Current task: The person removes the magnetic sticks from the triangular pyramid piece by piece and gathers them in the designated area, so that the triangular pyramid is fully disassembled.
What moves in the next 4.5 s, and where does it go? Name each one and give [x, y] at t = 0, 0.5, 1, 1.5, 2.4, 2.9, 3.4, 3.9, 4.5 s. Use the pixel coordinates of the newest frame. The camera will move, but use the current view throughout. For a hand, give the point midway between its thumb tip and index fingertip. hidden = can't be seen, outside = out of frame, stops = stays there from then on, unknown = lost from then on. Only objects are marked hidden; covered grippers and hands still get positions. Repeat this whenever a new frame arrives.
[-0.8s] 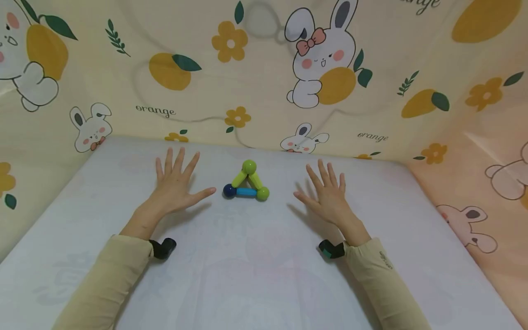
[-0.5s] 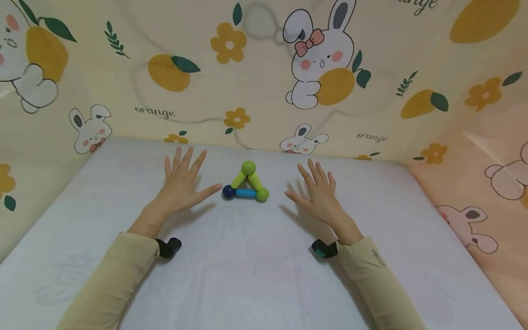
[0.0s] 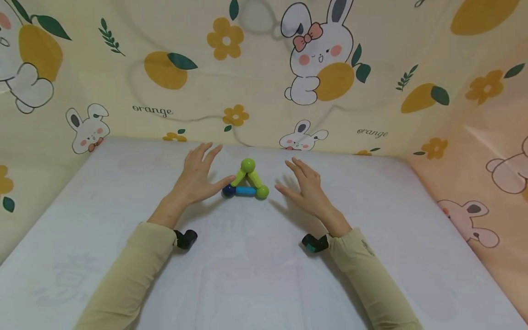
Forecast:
magnetic stick and ball pyramid frame: [245, 188] [245, 188] [245, 188] [245, 188] [252, 194] [258, 195] [259, 194] [262, 194] [264, 195]
green magnetic ball: [248, 165] [248, 165] [248, 165] [248, 165] [251, 171] [248, 171] [241, 171] [233, 173] [227, 179]
lime green magnetic stick: [238, 178] [238, 178] [238, 178] [240, 182] [242, 189] [246, 191] [244, 190] [240, 190] [239, 193]
left hand: [231, 163] [240, 163] [247, 163] [253, 164] [261, 173] [257, 173] [250, 172] [244, 173] [236, 179]
right hand: [287, 175] [277, 175] [267, 177] [261, 179] [265, 186] [274, 186] [282, 186] [288, 185] [295, 186]

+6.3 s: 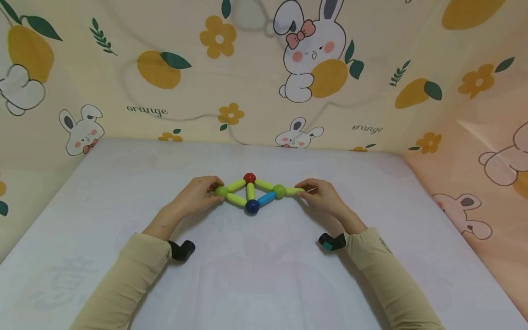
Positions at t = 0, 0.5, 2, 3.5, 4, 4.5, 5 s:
magnetic stick and ball pyramid frame: [264, 194] [263, 194] [269, 193] [257, 204] stops
right hand: [302, 191] [299, 190] [243, 197] [246, 191] [241, 185] [240, 186] [244, 185]

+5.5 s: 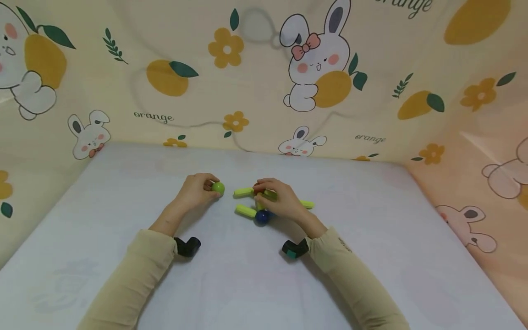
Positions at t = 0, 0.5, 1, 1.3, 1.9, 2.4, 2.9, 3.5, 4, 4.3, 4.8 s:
green magnetic ball: [218, 188] [214, 171] [206, 164] [203, 166] stops
left hand: [224, 188] [219, 171] [209, 164] [208, 167] [207, 168] [203, 170] [218, 180] [239, 205] [249, 212] [248, 214] [245, 216]
right hand: [260, 194] [268, 195] [271, 199] [273, 199] [272, 200] [273, 202] [270, 211] [267, 215] stops

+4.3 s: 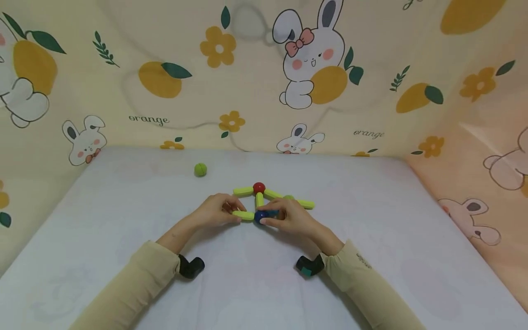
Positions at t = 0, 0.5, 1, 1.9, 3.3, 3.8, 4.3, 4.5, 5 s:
lime green magnetic stick: [243, 215] [241, 218] [230, 214] [206, 188] [202, 187] stops
left hand: [247, 215] [244, 216] [233, 213] [208, 188] [206, 183] [225, 182] [236, 185] [238, 186] [244, 188]
right hand: [265, 216] [264, 215] [266, 215] [265, 215] [265, 215] [269, 190] [268, 183] [266, 181] [264, 183]

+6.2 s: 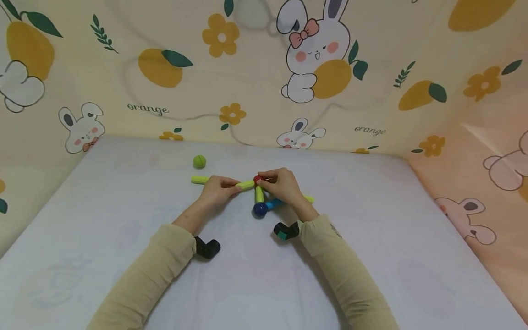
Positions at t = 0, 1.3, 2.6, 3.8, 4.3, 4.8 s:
lime green magnetic stick: [244, 185] [222, 194] [202, 188] stops
left hand: [245, 186] [221, 194] [202, 188] [197, 179] [210, 178] [220, 180]
right hand: [263, 178] [264, 179] [264, 179] [268, 179] [278, 186] [277, 188]

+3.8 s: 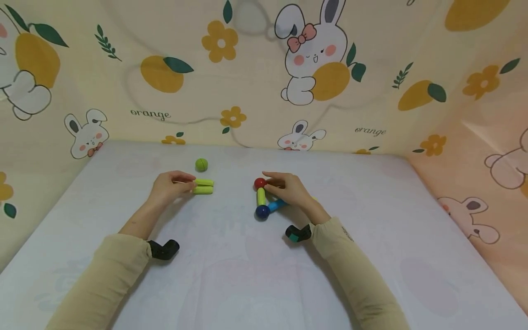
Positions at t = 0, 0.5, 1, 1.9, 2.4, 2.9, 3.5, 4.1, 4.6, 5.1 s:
red magnetic ball: [260, 183] [260, 183] [260, 183] [251, 193] [248, 196] stops
left hand: [199, 181] [212, 181] [221, 182] [244, 192] [253, 195] stops
right hand: [269, 181] [279, 188] [278, 190] [271, 194] [267, 196] [267, 196] [271, 190] [264, 203] [264, 209] [264, 211]

